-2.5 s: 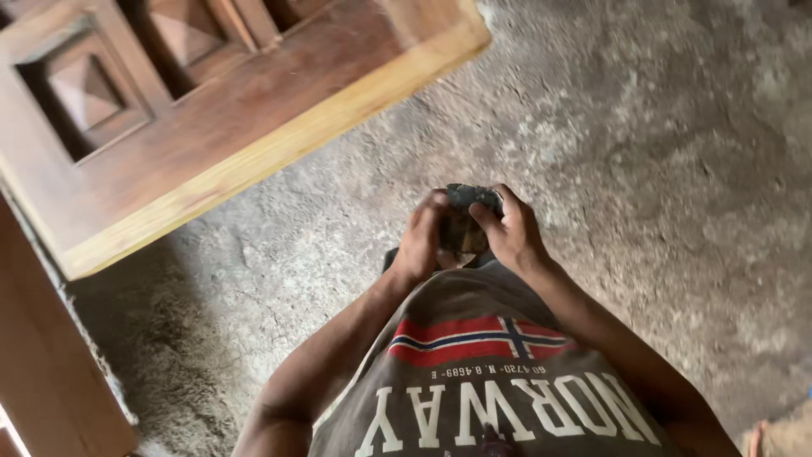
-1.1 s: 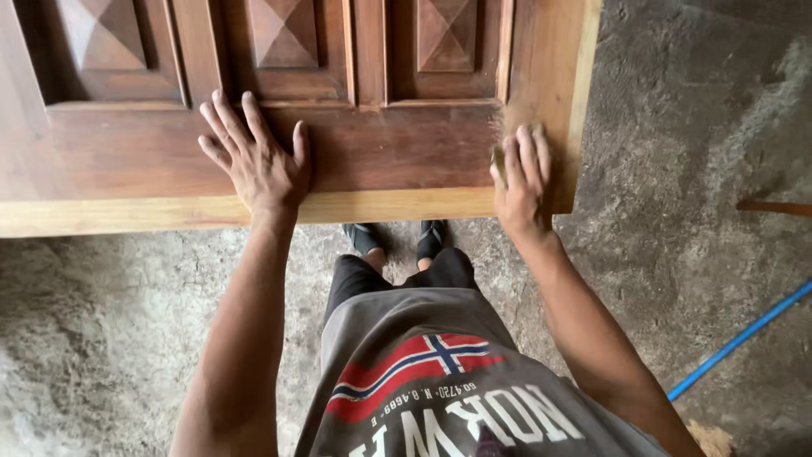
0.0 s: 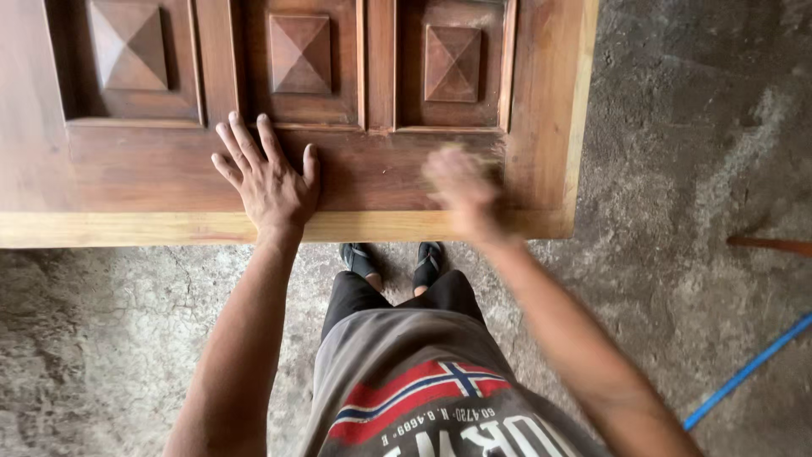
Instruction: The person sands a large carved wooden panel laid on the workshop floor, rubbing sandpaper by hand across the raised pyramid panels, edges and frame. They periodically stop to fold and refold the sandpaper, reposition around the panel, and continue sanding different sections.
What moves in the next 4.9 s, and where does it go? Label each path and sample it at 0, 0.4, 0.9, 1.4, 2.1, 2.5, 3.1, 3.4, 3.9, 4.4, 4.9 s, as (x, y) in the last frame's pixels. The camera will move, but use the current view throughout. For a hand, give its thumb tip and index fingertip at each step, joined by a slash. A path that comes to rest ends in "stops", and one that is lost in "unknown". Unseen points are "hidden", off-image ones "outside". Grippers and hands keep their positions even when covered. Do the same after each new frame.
folded piece of sandpaper: (459, 171) (445, 160) (448, 156) (505, 157) (516, 154) (485, 152) (514, 153) (528, 167) (457, 171) (383, 200) (671, 312)
left hand: (311, 144)/(254, 108) (309, 146)/(256, 113) (301, 144)/(263, 116) (303, 145)/(259, 116) (307, 148)/(258, 120) (306, 143)/(257, 115) (310, 145)/(258, 118) (312, 144)/(258, 114) (312, 141)/(261, 112) (328, 144)/(284, 106) (196, 286)/(167, 280)
right hand: (439, 180)/(432, 168) (444, 161)/(439, 162) (424, 171)/(416, 161) (450, 160)/(444, 160) (478, 158)/(472, 155) (471, 156)/(465, 161) (496, 154)/(482, 156) (487, 176)/(484, 170) (472, 191)/(468, 184) (395, 223)/(385, 212) (653, 282)/(671, 270)

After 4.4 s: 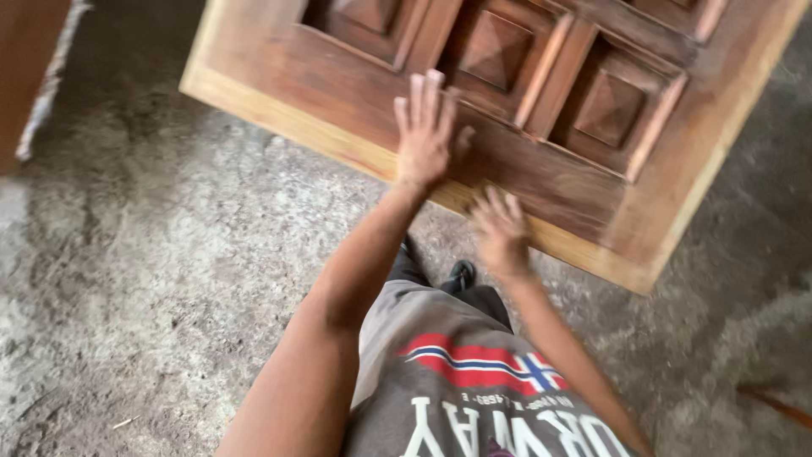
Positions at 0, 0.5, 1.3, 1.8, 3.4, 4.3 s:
folded piece of sandpaper: (486, 203) (726, 395) (452, 167) (269, 122) (396, 128) (321, 60)
left hand: (471, 137)/(454, 92) (299, 206)/(272, 191) (458, 189)/(456, 165) (254, 147)/(269, 123) (353, 129)/(359, 98) (331, 83)/(346, 61)
right hand: (486, 226)/(483, 214) (719, 363)/(740, 358) (509, 136)/(514, 117) (486, 133)/(497, 101) (494, 133)/(504, 102) (494, 138)/(503, 105)

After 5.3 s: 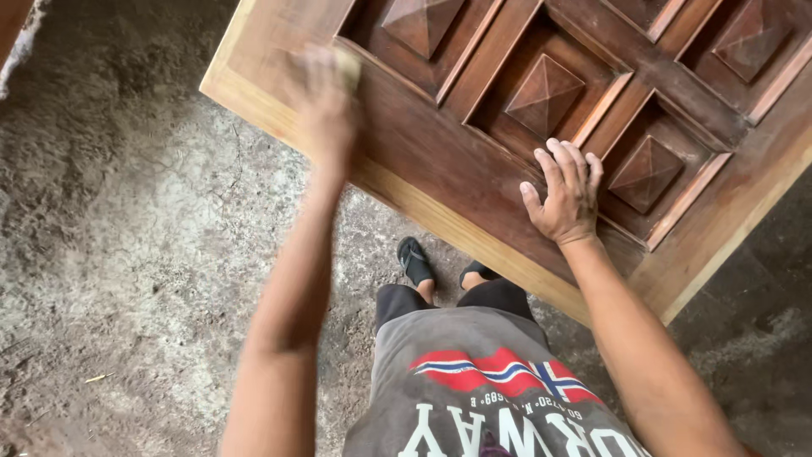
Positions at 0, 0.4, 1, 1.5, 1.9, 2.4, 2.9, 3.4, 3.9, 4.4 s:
folded piece of sandpaper: (330, 67) (249, 64) (416, 179) (458, 202) (542, 241) (511, 195) (557, 228) (503, 196) (575, 251) (554, 198)
left hand: (337, 99)/(348, 66) (288, 85)/(284, 51) (404, 164)/(412, 169) (444, 203)/(455, 199) (451, 129)/(455, 96) (450, 87)/(441, 36) stops
right hand: (525, 185)/(539, 152) (533, 178)/(536, 154) (543, 218)/(551, 189) (460, 211)/(468, 198) (547, 259)/(551, 254) (486, 187)/(491, 177) (554, 204)/(539, 211) (518, 201)/(517, 190) (576, 233)/(569, 227) (542, 207)/(560, 195)

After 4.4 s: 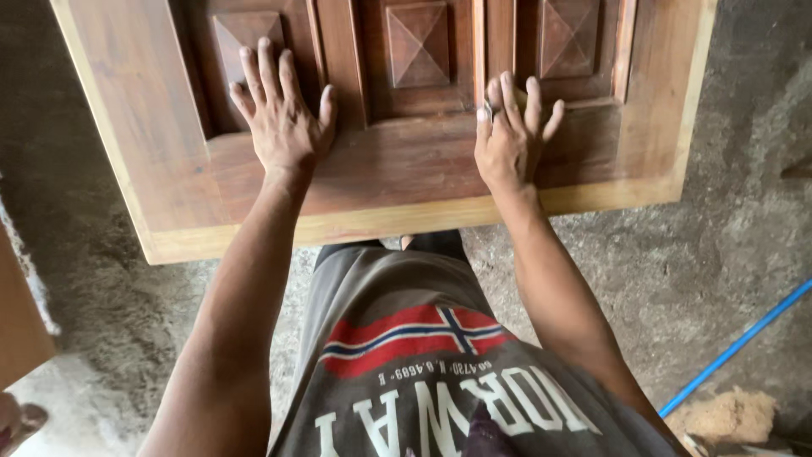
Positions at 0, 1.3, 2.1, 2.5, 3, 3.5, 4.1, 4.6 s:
folded piece of sandpaper: (492, 109) (510, 98) (509, 117) (512, 134) (496, 27) outside (491, 34) outside
right hand: (487, 127)/(496, 103) (495, 127)/(504, 99) (492, 124)/(500, 108) (493, 131)/(494, 108) (482, 59)/(493, 31) (480, 15)/outside (477, 28)/(477, 10) outside

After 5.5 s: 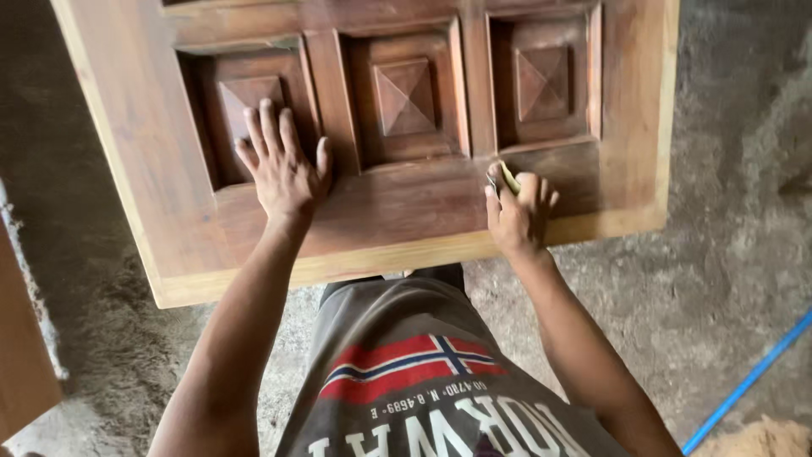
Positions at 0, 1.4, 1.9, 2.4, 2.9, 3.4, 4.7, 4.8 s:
folded piece of sandpaper: (502, 179) (453, 167) (463, 147) (379, 166) (438, 165) (406, 161) (479, 150) (476, 144)
left hand: (322, 141)/(280, 109) (330, 139)/(287, 110) (328, 136)/(284, 108) (330, 137)/(287, 106) (331, 138)/(288, 108) (333, 137)/(291, 107) (340, 139)/(296, 107) (345, 141)/(298, 108)
right hand: (483, 173)/(488, 149) (430, 167)/(436, 163) (445, 144)/(443, 154) (398, 163)/(395, 166) (427, 160)/(427, 164) (416, 161)/(417, 166) (467, 145)/(471, 144) (477, 143)/(477, 151)

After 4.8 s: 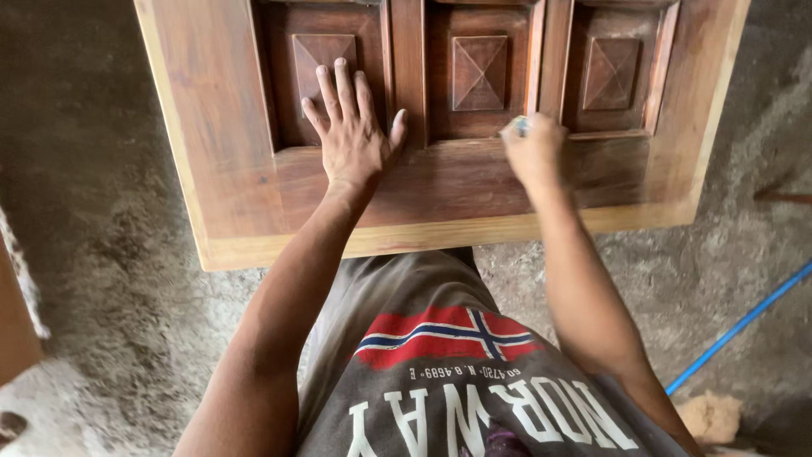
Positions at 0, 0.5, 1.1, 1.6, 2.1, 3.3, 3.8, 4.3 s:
folded piece of sandpaper: (523, 126) (472, 244) (471, 230) (526, 243) (454, 168) (518, 158) (520, 156) (213, 121)
left hand: (402, 110)/(355, 69) (423, 230)/(426, 181) (477, 255)/(475, 235) (527, 247)/(532, 246) (448, 183)/(483, 165) (480, 181)/(522, 152) (489, 181)/(528, 150) (231, 122)/(233, 117)
right hand: (524, 125)/(522, 133) (467, 238)/(485, 238) (487, 233)/(494, 238) (541, 245)/(554, 245) (589, 176)/(632, 155) (587, 185)/(632, 164) stops

